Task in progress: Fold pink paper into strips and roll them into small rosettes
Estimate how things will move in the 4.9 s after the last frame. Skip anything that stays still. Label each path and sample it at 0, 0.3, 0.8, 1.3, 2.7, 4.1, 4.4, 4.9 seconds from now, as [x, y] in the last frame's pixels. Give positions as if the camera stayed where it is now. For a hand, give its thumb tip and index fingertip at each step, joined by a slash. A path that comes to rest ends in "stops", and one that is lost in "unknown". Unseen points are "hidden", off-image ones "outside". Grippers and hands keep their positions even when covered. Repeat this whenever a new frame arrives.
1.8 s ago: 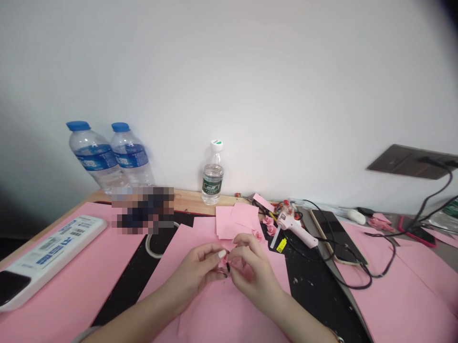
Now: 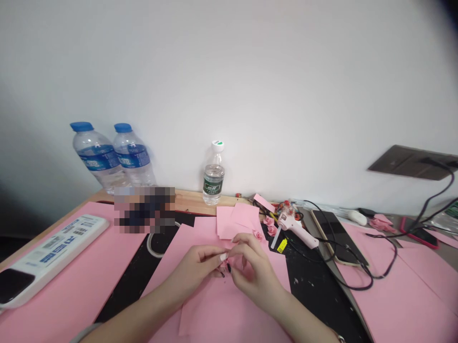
small pink paper rosette: [225, 265] [224, 264] [223, 265] [224, 270] [224, 258] stops
left hand: [230, 257]/[231, 266] [230, 256]/[231, 258] [229, 253]/[229, 265] [230, 256]/[229, 269] [231, 268]/[229, 253] [233, 260]/[231, 256] [231, 258]/[232, 253] [232, 262]/[232, 255]
right hand: [237, 268]/[227, 259] [237, 269]/[227, 262] [237, 273]/[227, 268] [236, 277]/[227, 272] [233, 264]/[228, 259] [239, 258]/[236, 255] [234, 261]/[234, 264] [235, 260]/[235, 264]

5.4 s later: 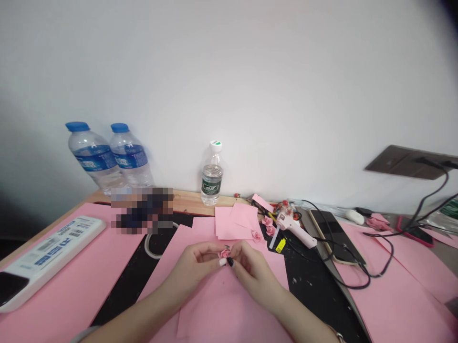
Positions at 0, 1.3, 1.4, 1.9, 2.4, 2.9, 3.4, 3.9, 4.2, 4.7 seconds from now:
small pink paper rosette: [224, 254] [224, 262] [223, 263] [224, 267] [226, 270] [227, 272] [228, 275] [222, 257] [224, 261] [222, 262]
left hand: [230, 261]/[231, 254] [230, 269]/[227, 258] [230, 270]/[227, 258] [233, 276]/[224, 267] [234, 281]/[224, 270] [233, 282]/[222, 271] [235, 285]/[224, 275] [230, 263]/[223, 258] [230, 268]/[222, 263] [229, 269]/[220, 261]
right hand: [231, 260]/[232, 263] [233, 257]/[236, 266] [232, 262]/[234, 268] [234, 262]/[233, 272] [234, 262]/[235, 275] [229, 261]/[234, 267] [226, 259]/[237, 269] [233, 259]/[223, 253] [231, 257]/[221, 257] [233, 261]/[223, 263]

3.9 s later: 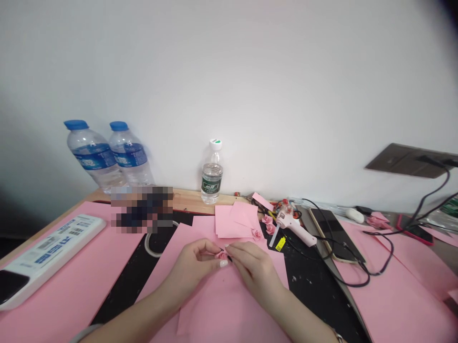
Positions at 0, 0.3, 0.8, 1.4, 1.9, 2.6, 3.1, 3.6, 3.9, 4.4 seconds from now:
small pink paper rosette: [222, 255] [223, 259] [222, 260] [221, 257] [222, 258] [222, 253] [223, 255] [224, 266] [228, 268] [227, 270]
left hand: [229, 261]/[222, 257] [230, 266]/[222, 261] [229, 267]/[219, 259] [228, 262]/[217, 258] [229, 262]/[219, 258] [228, 256]/[223, 252] [229, 261]/[225, 255] [229, 273]/[224, 268] [231, 276]/[221, 270] [230, 275]/[216, 271]
right hand: [233, 257]/[222, 252] [231, 255]/[220, 255] [233, 259]/[222, 262] [233, 255]/[223, 252] [234, 256]/[223, 254] [237, 254]/[224, 248] [235, 255]/[225, 251] [229, 262]/[229, 268] [229, 260]/[232, 269] [226, 258]/[235, 268]

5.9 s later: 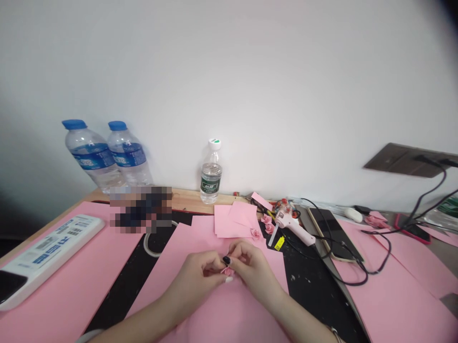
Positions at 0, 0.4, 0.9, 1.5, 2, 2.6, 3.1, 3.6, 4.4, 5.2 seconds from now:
small pink paper rosette: [228, 272] [223, 258] [223, 264] [222, 258] [223, 255] [225, 263] [226, 263] [225, 262] [222, 255] [223, 261]
left hand: [230, 274]/[221, 279] [228, 262]/[220, 261] [227, 267]/[220, 267] [227, 262]/[219, 259] [229, 257]/[225, 250] [230, 268]/[224, 261] [230, 269]/[222, 265] [230, 266]/[221, 264] [227, 258]/[220, 259] [227, 263]/[221, 259]
right hand: [227, 257]/[233, 267] [234, 254]/[223, 252] [231, 258]/[221, 263] [233, 254]/[222, 252] [236, 251]/[227, 257] [228, 259]/[228, 263] [227, 254]/[233, 263] [235, 252]/[233, 254] [234, 253]/[225, 252] [234, 257]/[223, 260]

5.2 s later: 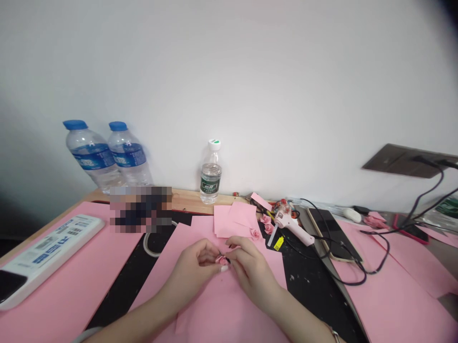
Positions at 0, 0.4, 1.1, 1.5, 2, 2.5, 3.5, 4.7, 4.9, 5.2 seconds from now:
small pink paper rosette: [223, 261] [222, 257] [221, 254] [222, 257] [223, 266] [225, 263] [226, 267] stops
left hand: [226, 263]/[221, 259] [226, 262]/[220, 258] [226, 256]/[223, 255] [227, 260]/[223, 251] [227, 270]/[220, 265] [230, 267]/[220, 264] [230, 272]/[219, 269] stops
right hand: [233, 257]/[222, 260] [233, 254]/[223, 255] [235, 254]/[224, 250] [241, 249]/[228, 248] [228, 262]/[227, 267] [226, 258]/[230, 266] stops

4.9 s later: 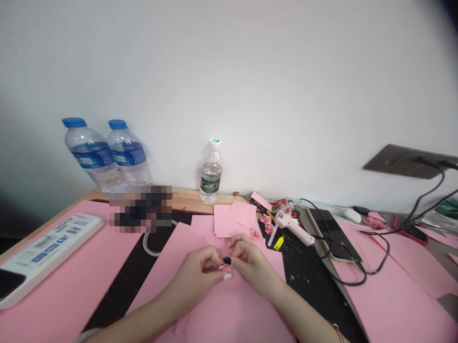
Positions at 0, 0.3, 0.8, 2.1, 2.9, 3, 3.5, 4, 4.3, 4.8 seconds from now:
small pink paper rosette: [226, 269] [226, 270] [222, 259] [226, 270] [227, 273] [227, 272] [227, 271] [227, 274] [224, 259] [226, 274]
left hand: [230, 273]/[218, 271] [231, 273]/[219, 272] [229, 263]/[219, 261] [231, 273]/[218, 271] [231, 277]/[217, 276] [232, 276]/[218, 272] [234, 281]/[222, 270] [235, 284]/[220, 274] [232, 265]/[221, 263] [234, 285]/[221, 272]
right hand: [225, 258]/[233, 266] [226, 257]/[234, 264] [231, 255]/[219, 255] [223, 261]/[234, 265] [224, 260]/[233, 262] [227, 252]/[233, 260] [231, 261]/[233, 276] [228, 259]/[238, 272] [238, 252]/[231, 253] [229, 264]/[236, 282]

